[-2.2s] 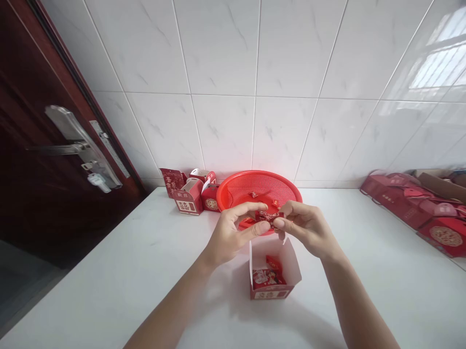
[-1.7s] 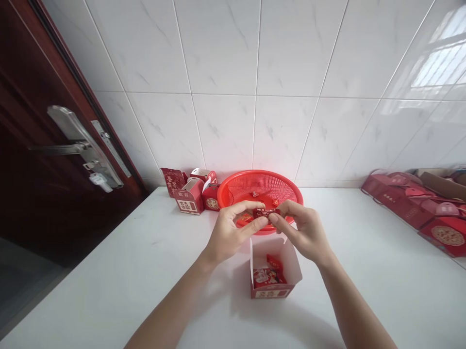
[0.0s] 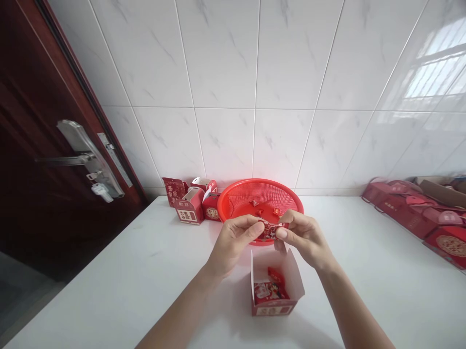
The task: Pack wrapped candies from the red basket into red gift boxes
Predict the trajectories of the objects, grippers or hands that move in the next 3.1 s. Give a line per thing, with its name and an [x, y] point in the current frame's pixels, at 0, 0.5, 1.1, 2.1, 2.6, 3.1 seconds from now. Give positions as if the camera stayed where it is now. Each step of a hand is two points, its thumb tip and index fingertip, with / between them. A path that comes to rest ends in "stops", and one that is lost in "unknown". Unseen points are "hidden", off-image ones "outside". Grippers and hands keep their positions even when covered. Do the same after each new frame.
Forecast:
red wrapped candy: [270, 231] [271, 222] [269, 225] [271, 230] [286, 269] [274, 276]
left hand: [267, 222]/[272, 233] [270, 224]/[272, 235] [266, 226]/[272, 229] [266, 231]/[266, 218] [264, 236]/[266, 235] [266, 255]/[271, 253]
right hand: [277, 230]/[283, 238] [272, 232]/[277, 238] [278, 231]/[278, 229] [275, 238]/[285, 238] [289, 271]/[289, 275] [285, 262]/[282, 280]

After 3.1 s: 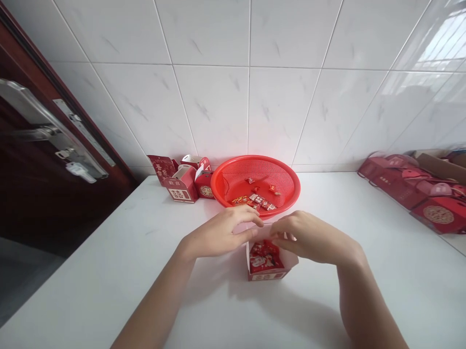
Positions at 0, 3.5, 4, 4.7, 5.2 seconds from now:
red gift box with double-happiness label: [269, 258] [261, 262] stops
left hand: [260, 230]/[265, 228] [247, 252]/[253, 243] [248, 256]/[256, 254] stops

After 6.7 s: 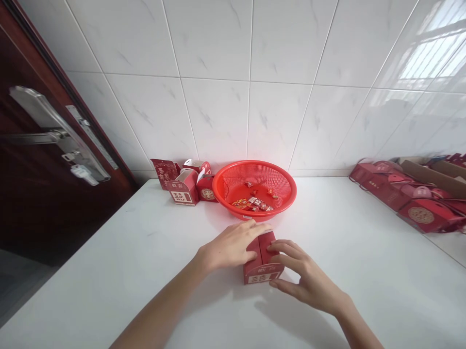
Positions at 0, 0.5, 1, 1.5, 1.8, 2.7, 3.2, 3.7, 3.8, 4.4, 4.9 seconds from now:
red gift box with double-happiness label: [262, 259] [262, 260] [263, 259] [263, 257] [264, 258] [264, 259] [264, 259] [264, 256] [262, 246] [250, 226] [256, 230]
left hand: [251, 252]/[272, 229] [255, 254]/[275, 230] [263, 254]/[275, 222] [270, 275]/[270, 230] [271, 274]/[254, 265] [265, 255]/[275, 224] [266, 258]/[268, 249] [264, 263]/[274, 230] [258, 234]/[267, 213] [242, 199]/[249, 199] [247, 202]/[256, 206]
right hand: [271, 282]/[266, 267] [268, 279]/[264, 268] [272, 276]/[268, 262] [275, 267]/[280, 257] [270, 272]/[270, 256] [274, 257]/[272, 238] [272, 263]/[271, 236] [282, 261]/[273, 222] [285, 246]/[274, 210] [261, 195]/[245, 200] [263, 197]/[256, 215]

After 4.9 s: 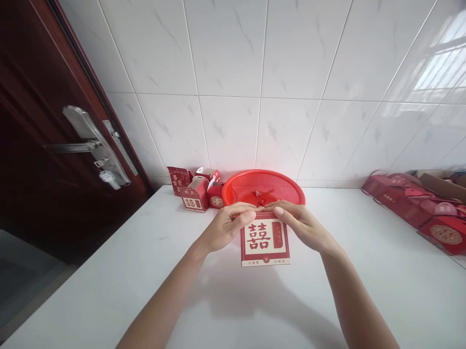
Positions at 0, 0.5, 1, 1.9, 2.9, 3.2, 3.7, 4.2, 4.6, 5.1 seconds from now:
red gift box with double-happiness label: [265, 239] [267, 242] [296, 250] [297, 256] [294, 255] [293, 253] [317, 248] [337, 226] [336, 219] [334, 218]
left hand: [257, 211]/[265, 216] [261, 216]/[268, 215] [303, 265]/[297, 234] [299, 271]/[293, 246] [294, 267]/[295, 243] [292, 272]/[292, 240] [283, 260]/[283, 238] [283, 256]/[285, 246] stops
right hand: [272, 207]/[265, 225] [275, 214]/[261, 214] [305, 264]/[280, 221] [301, 248]/[298, 237] [288, 257]/[283, 244] [283, 266]/[286, 236] [309, 254]/[316, 231] [336, 209]/[334, 217] [327, 219]/[333, 206] [323, 216]/[332, 204]

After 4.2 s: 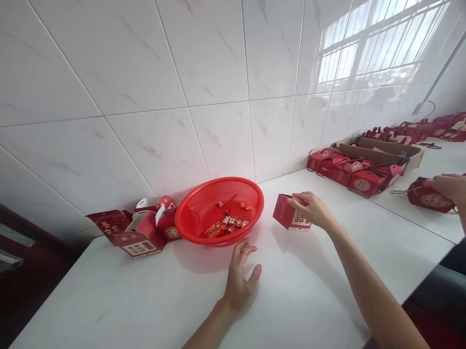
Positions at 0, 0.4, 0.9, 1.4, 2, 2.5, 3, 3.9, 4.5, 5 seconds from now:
red gift box with double-happiness label: [293, 212] [293, 204] [292, 204] [308, 200] [317, 199] stops
tall red floral gift box: [109, 224] [109, 224] [109, 224] [109, 224] [109, 224] [109, 224] [101, 228] [37, 233] [210, 290] [222, 265]
left hand: [257, 263]/[258, 250] [255, 262]/[257, 252] [256, 262]/[259, 253] [255, 263]/[258, 256] [257, 268]/[262, 264] [257, 273]/[263, 268] [121, 219]/[127, 213] outside [195, 244]/[193, 258] [212, 239]/[213, 252]
right hand: [288, 197]/[290, 204] [287, 207]/[289, 193] [283, 205]/[288, 191] [307, 199]/[308, 187] [279, 212]/[278, 198] [261, 229]/[257, 229] [261, 230]/[257, 226] [262, 229]/[258, 227] [265, 227]/[260, 227] [266, 227]/[259, 229]

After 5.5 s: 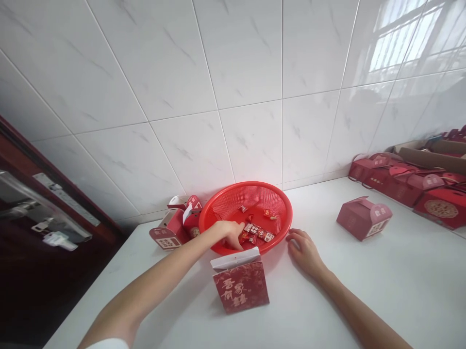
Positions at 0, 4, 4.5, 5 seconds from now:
red plastic basket: [245, 218] [245, 226] stops
dark red handle strip: hidden hidden [330, 168] [419, 219]
left hand: [241, 256]/[242, 235] [208, 213]/[211, 210] [202, 208]/[203, 205] [190, 208]/[192, 203]
right hand: [292, 243]/[284, 243] [271, 188]/[272, 186] [341, 175]/[337, 173] [413, 190]/[432, 193]

